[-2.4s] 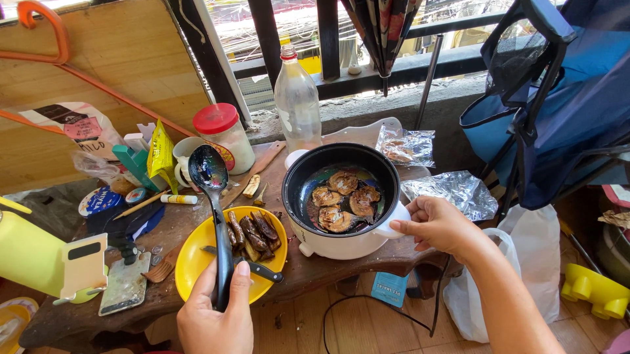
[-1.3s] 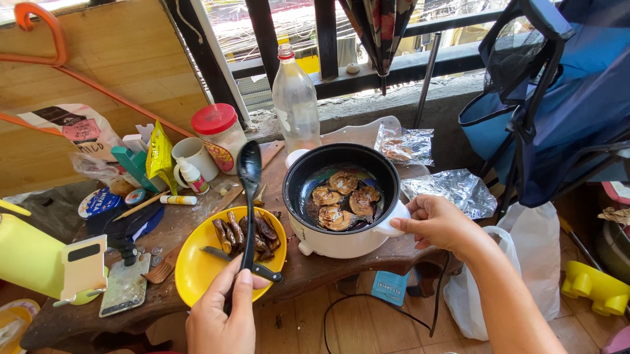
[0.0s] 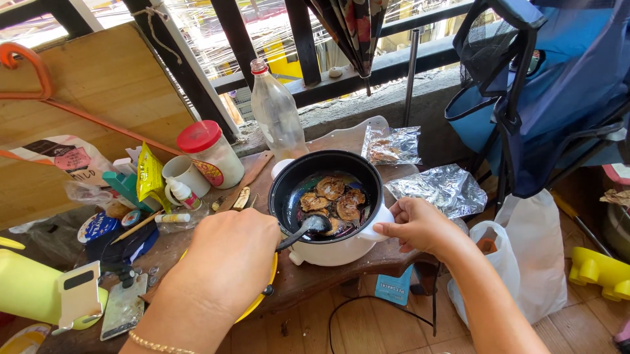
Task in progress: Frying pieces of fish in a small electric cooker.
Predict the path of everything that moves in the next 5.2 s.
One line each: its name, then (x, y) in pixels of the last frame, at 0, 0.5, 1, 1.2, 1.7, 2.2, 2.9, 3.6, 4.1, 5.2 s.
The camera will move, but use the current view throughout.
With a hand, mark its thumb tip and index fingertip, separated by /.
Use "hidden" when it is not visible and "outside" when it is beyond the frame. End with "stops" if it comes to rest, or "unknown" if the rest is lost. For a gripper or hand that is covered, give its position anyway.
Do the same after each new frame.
black plastic cooking spoon: (288, 241) (294, 239) (281, 187) (304, 193) (368, 176) (381, 180) (366, 206) (358, 201) stops
small black-handled knife: (205, 280) (205, 280) (205, 280) (205, 280) (207, 272) (206, 280) (255, 211) (260, 232) (278, 229) (291, 227)
oval fish piece: (332, 225) (337, 226) (318, 222) stops
left hand: (256, 254)/(258, 254) (265, 249)/(267, 248) (274, 241)/(267, 222) (323, 261)/(299, 231) (256, 264)/(228, 267) (218, 289)/(200, 292) (241, 229)/(239, 209) (241, 249)/(243, 231) (255, 244)/(268, 223) (273, 237)/(281, 224)
right hand: (376, 229)/(386, 223) (377, 227)/(387, 223) (353, 213)/(337, 229) (317, 236)/(300, 245) (383, 209)/(380, 198) (400, 211)/(399, 201) (392, 195)/(391, 208) (371, 190)/(376, 203) (359, 195)/(371, 201) (365, 188)/(379, 201)

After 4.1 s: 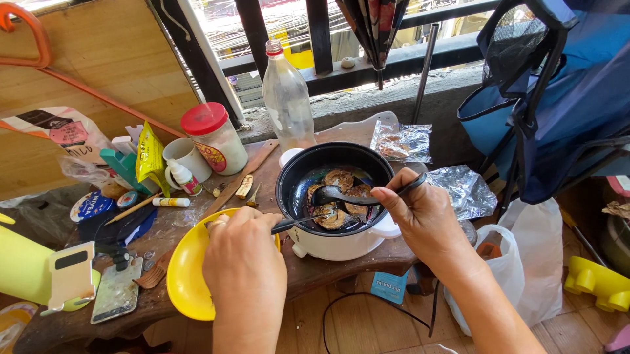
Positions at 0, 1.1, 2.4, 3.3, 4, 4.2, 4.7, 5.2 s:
small black-handled knife: (293, 222) (306, 221) (301, 225) (303, 224) (304, 220) (303, 220) (295, 218) (266, 222)
left hand: (264, 237)/(278, 216) (282, 230)/(291, 217) (287, 228)/(293, 221) (284, 227)/(291, 218) (288, 223)/(291, 218) (285, 226)/(290, 218) (272, 229)/(285, 217) (239, 243)/(247, 217)
right hand: (377, 192)/(389, 200) (385, 184)/(397, 200) (386, 182)/(398, 201) (386, 182)/(398, 201) (384, 182)/(397, 200) (384, 183)/(397, 200) (384, 182)/(396, 200) (392, 176)/(397, 195)

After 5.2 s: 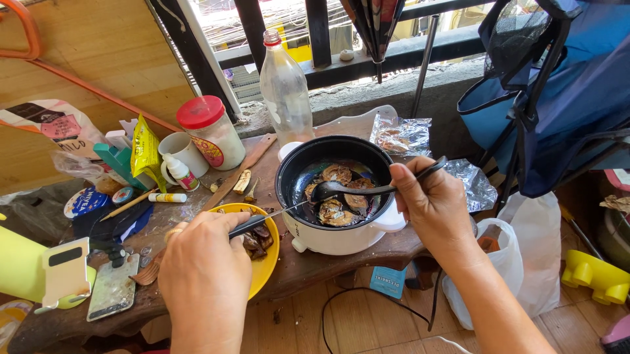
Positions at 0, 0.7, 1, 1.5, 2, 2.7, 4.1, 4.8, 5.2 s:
black plastic cooking spoon: (377, 190) (429, 191) (424, 192) (408, 186) (377, 199) (377, 200) (410, 169) (413, 164) (417, 162)
small black-handled knife: (266, 217) (295, 206) (295, 207) (287, 199) (273, 196) (271, 195) (310, 200) (306, 193) (308, 192)
left hand: (238, 240)/(246, 213) (272, 223)/(283, 205) (275, 220)/(285, 209) (267, 217)/(273, 200) (255, 224)/(251, 201) (254, 225)/(248, 206) (294, 209)/(300, 198) (294, 204)/(298, 195) (298, 203)/(301, 195)
right hand: (394, 171)/(398, 191) (453, 164)/(450, 190) (441, 166)/(441, 193) (431, 169)/(430, 188) (389, 186)/(398, 202) (388, 184)/(399, 203) (434, 155)/(409, 169) (438, 154)/(414, 160) (450, 153)/(421, 156)

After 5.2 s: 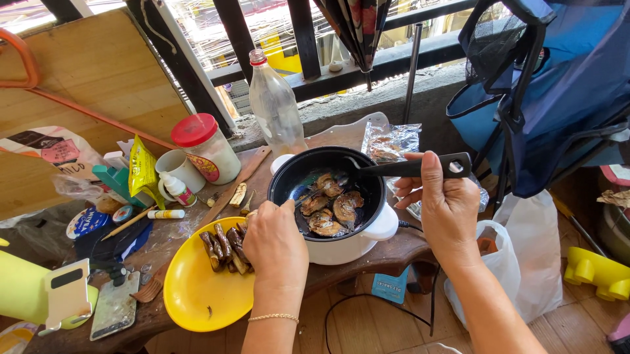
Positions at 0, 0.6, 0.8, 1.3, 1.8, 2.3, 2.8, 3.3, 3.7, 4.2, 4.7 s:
black plastic cooking spoon: (399, 169) (371, 185) (381, 181) (404, 173) (382, 186) (366, 194) (362, 193) (369, 183) (370, 182) (400, 192) (396, 191)
small black-handled knife: (297, 202) (304, 203) (300, 198) (303, 199) (289, 200) (273, 216) (279, 208) (283, 202) (292, 206) (300, 211) (314, 214)
round fish piece: (329, 185) (327, 186) (331, 180) (342, 185) (333, 185) (340, 181) stops
small fish piece: (314, 204) (314, 204) (314, 204) (314, 204) (314, 204) (314, 204) (316, 195) (325, 196) (309, 200) stops
left hand: (288, 214)/(292, 205) (294, 213)/(296, 207) (287, 213)/(293, 199) (289, 216)/(297, 199) (267, 217)/(278, 201) (249, 221)/(260, 212) (251, 222)/(268, 207) (264, 218)/(274, 203) (276, 214)/(281, 209) (277, 228)/(291, 211) (286, 229)/(304, 213)
right hand: (428, 159)/(404, 162) (382, 186)/(373, 177) (398, 174)/(383, 174) (424, 164)/(410, 162) (401, 177)/(387, 173) (378, 193)/(366, 186) (373, 191)/(360, 185) (383, 177)/(371, 173) (383, 181)/(371, 173) (418, 176)/(407, 181) (413, 176)/(403, 181)

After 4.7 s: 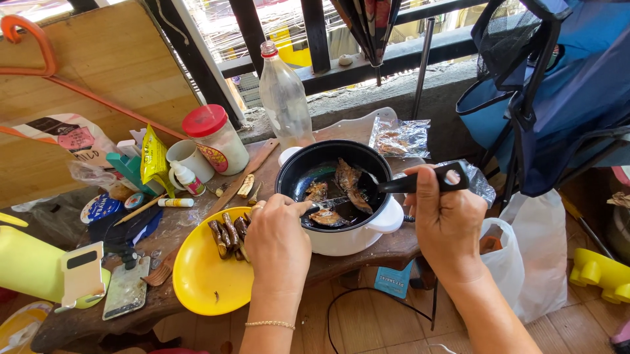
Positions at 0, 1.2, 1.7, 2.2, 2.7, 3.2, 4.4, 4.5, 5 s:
black plastic cooking spoon: (404, 184) (399, 190) (378, 196) (378, 197) (373, 198) (370, 198) (391, 189) (378, 191) (401, 164)
small black-handled knife: (320, 206) (281, 207) (290, 210) (278, 207) (280, 209) (281, 207) (286, 213) (288, 216) (190, 246)
left hand: (292, 220)/(310, 204) (256, 224)/(272, 210) (261, 229)/(273, 209) (254, 220)/(266, 206) (260, 206)/(262, 208) (260, 198)/(263, 201) (266, 221)/(278, 208) (267, 226)/(278, 211) (182, 277)/(174, 257)
right hand: (422, 169)/(410, 174) (415, 175)/(404, 179) (397, 185)/(384, 186) (400, 184)/(386, 185) (389, 187)/(377, 187) (384, 189)/(375, 188) (420, 172)/(401, 176) (402, 177)/(387, 178) (452, 154)/(423, 155)

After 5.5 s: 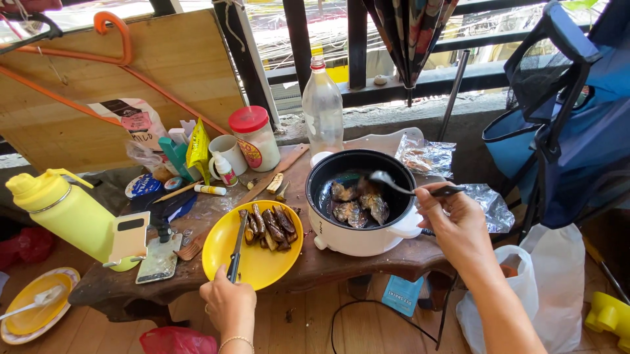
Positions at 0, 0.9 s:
left hand: (235, 283)/(220, 266) (299, 265)/(290, 267)
right hand: (423, 194)/(419, 193) (441, 193)/(443, 195)

